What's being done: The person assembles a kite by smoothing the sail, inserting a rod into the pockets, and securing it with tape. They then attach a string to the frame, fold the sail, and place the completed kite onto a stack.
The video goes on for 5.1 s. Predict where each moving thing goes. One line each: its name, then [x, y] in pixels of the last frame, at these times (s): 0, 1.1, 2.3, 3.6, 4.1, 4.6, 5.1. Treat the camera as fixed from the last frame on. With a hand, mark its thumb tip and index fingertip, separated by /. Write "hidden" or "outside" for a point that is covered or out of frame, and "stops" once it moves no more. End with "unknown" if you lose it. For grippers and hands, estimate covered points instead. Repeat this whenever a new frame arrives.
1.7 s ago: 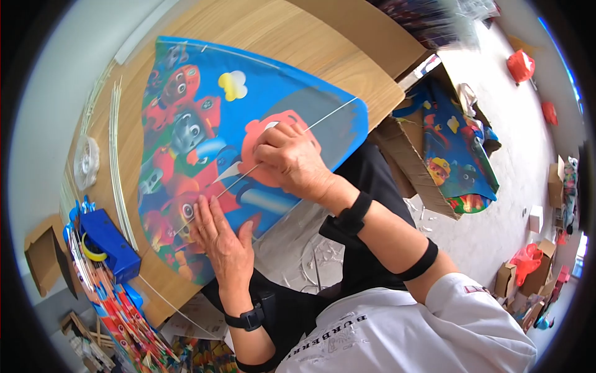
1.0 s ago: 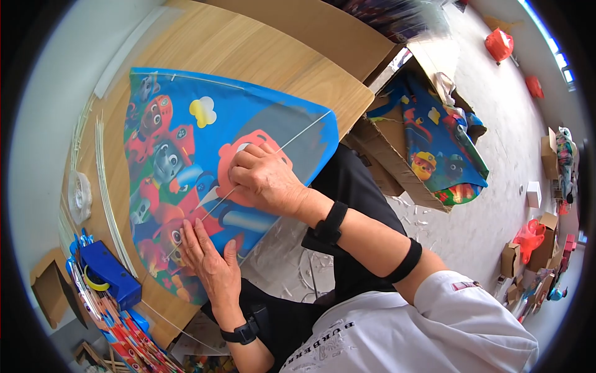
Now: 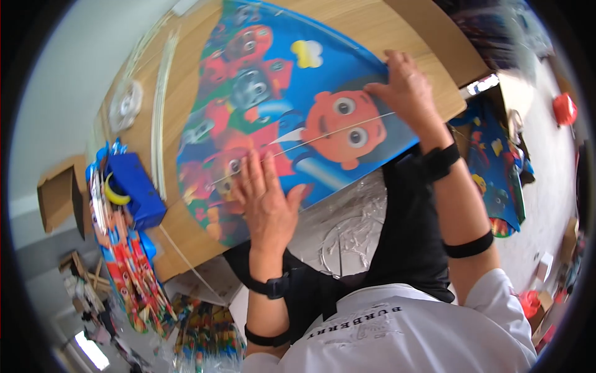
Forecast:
thin white kite rod: [303, 144] [301, 148] [328, 137] [316, 124] stops
left hand: [296, 186]/[267, 152] [190, 172]/[184, 182] [251, 182]/[248, 177] [256, 171]/[249, 175] [255, 170]/[248, 174] stops
right hand: [370, 86]/[386, 62] [348, 67]/[347, 55] [356, 122]/[354, 115] [321, 127]/[322, 119] [318, 128]/[323, 119] [322, 124]/[322, 115] [324, 123]/[321, 118]

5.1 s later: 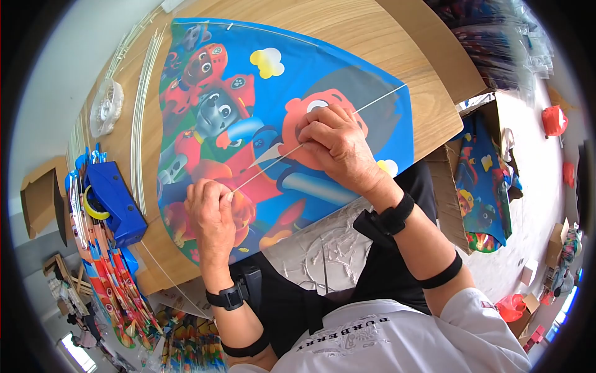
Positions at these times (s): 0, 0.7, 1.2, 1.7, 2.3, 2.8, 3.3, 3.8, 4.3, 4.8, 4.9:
thin white kite rod: [302, 145] [303, 144] [300, 144] [303, 144] [285, 153] [288, 151] [283, 151] [274, 155] stops
thin white kite rod: [172, 282] [172, 282] [172, 282] [172, 282] [172, 282] [172, 282] [172, 282] [172, 268] [195, 315] [201, 322] [202, 322]
left hand: [231, 194]/[226, 196] [234, 198]/[227, 184] [235, 196]/[228, 187] [232, 194]/[227, 187] [269, 207]/[235, 177] [269, 207]/[236, 177] [241, 220]/[207, 197] [196, 293]/[195, 295] [252, 356]/[254, 359] [145, 307]/[145, 301] [120, 277]/[119, 268]
right hand: [311, 147]/[308, 141] [311, 144]/[312, 139] [312, 145]/[314, 140] [303, 151]/[312, 141] [305, 147]/[306, 140] [308, 149]/[308, 137] [306, 150]/[306, 135] [219, 248]/[221, 246] [208, 339]/[214, 339] stops

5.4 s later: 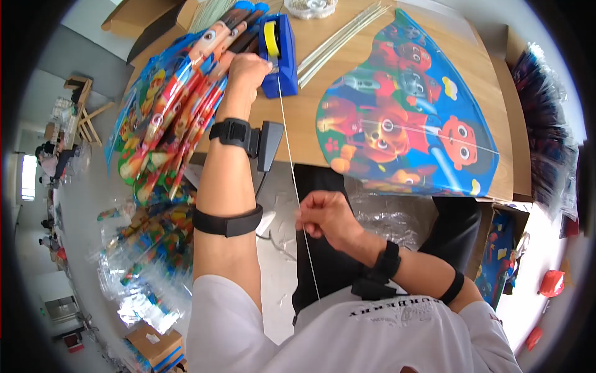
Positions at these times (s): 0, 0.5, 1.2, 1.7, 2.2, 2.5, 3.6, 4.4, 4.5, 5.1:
thin white kite rod: [298, 200] [291, 212] [283, 160] stops
long clear tape strip: [277, 72] [287, 224] [276, 176] [272, 167] [273, 167] [274, 182] [461, 148] [455, 149] stops
left hand: [273, 62]/[271, 63] [297, 298]/[295, 301] [276, 303]/[273, 300] [277, 298]/[275, 296] [273, 290]/[271, 290] [272, 293]/[270, 292] [360, 126]/[359, 126] [351, 139]/[350, 138] stops
right hand: [295, 211]/[300, 214] [283, 212]/[291, 215] [273, 128]/[276, 135] [275, 73]/[280, 76] [274, 78]/[278, 82] [272, 94]/[279, 94] [509, 161]/[508, 164] [503, 166]/[503, 165] stops

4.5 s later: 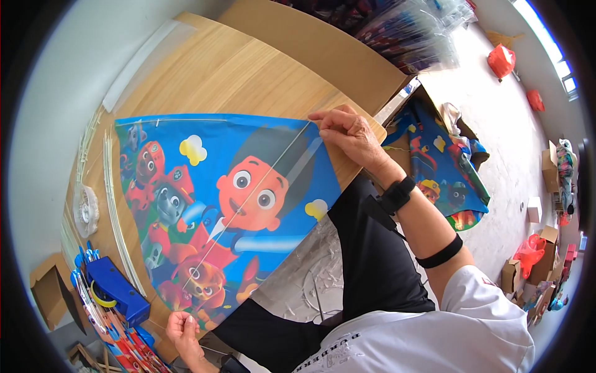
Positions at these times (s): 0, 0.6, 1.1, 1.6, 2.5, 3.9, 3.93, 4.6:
long clear tape strip: [247, 224] [248, 223] [240, 212] [239, 230] [252, 226] [241, 213] stops
left hand: [190, 316]/[189, 317] [191, 315]/[190, 316] [179, 304]/[175, 297] [190, 309]/[176, 293] [192, 306]/[179, 289] [175, 294]/[172, 290] stops
right hand: [323, 134]/[323, 131] [325, 135]/[327, 133] [322, 125]/[326, 126] [328, 117]/[324, 125] [329, 121]/[331, 130] [315, 120]/[322, 123] stops

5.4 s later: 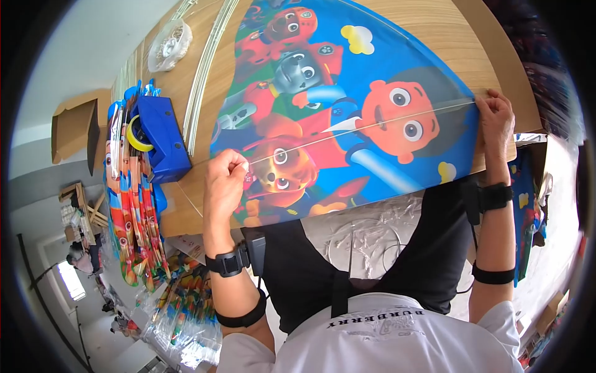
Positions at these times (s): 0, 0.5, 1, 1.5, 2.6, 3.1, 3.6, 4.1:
blue cartoon kite sail: [335, 117] [335, 117] [335, 117] [335, 117] [340, 108] [348, 102] [389, 106] [388, 104]
thin white kite rod: [363, 128] [363, 128] [363, 128] [363, 129] [411, 125] [422, 122] [449, 120] [454, 118]
long clear tape strip: [363, 129] [364, 127] [364, 128] [363, 129] [404, 125] [426, 122] [454, 121] [457, 119]
left hand: [245, 165]/[245, 167] [247, 160]/[247, 162] [248, 164]/[247, 166] [245, 165]/[237, 166] [478, 145]/[479, 88] [452, 139]/[450, 77] [488, 105]/[488, 98] [493, 102]/[494, 100]
right hand: [478, 96]/[483, 104] [478, 96]/[484, 104] [478, 96]/[484, 104] [477, 96]/[484, 106] [485, 106]/[485, 105] [488, 99]/[489, 105] [496, 103]/[497, 107] [497, 105]/[498, 104]

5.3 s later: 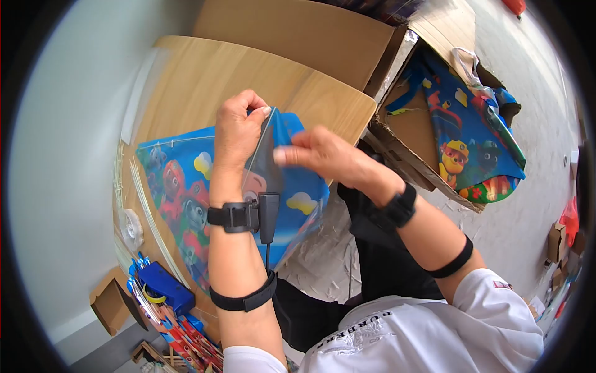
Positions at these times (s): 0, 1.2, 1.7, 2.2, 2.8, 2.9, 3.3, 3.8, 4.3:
blue cartoon kite sail: [250, 186] [259, 233] [233, 241] [225, 241] [236, 230] [235, 231] [235, 229] [236, 228] [231, 236]
left hand: [264, 111]/[262, 111] [229, 277]/[228, 268] [181, 223]/[179, 227] [174, 256]/[171, 254] [169, 310]/[170, 310] [169, 308]/[170, 309] [174, 320]/[175, 322] [177, 319]/[180, 322] [187, 306]/[188, 306]
right hand: [280, 161]/[299, 168] [315, 162]/[313, 166] [287, 186]/[289, 184] [277, 170]/[280, 171] [283, 168]/[287, 168] [284, 168]/[288, 168] [284, 168]/[288, 169] [285, 168]/[288, 168] [283, 167]/[287, 159]

